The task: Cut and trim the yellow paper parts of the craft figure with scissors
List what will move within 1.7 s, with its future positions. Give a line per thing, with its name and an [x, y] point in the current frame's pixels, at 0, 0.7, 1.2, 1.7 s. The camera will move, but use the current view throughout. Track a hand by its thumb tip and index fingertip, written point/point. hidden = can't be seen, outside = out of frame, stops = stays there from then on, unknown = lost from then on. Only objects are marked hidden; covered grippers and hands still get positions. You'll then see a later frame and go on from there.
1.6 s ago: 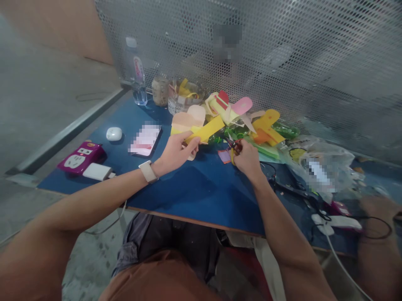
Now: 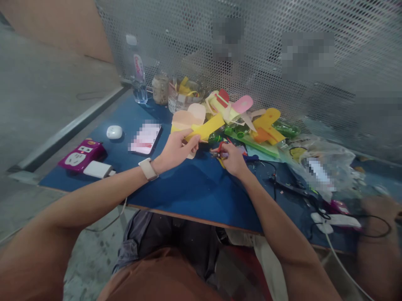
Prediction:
scissors with red and yellow handles: [219, 154] [211, 160] [207, 166] [208, 162]
right hand: [218, 156]/[217, 155] [212, 164]/[212, 159] [208, 169]/[209, 164] [202, 161]/[210, 160]

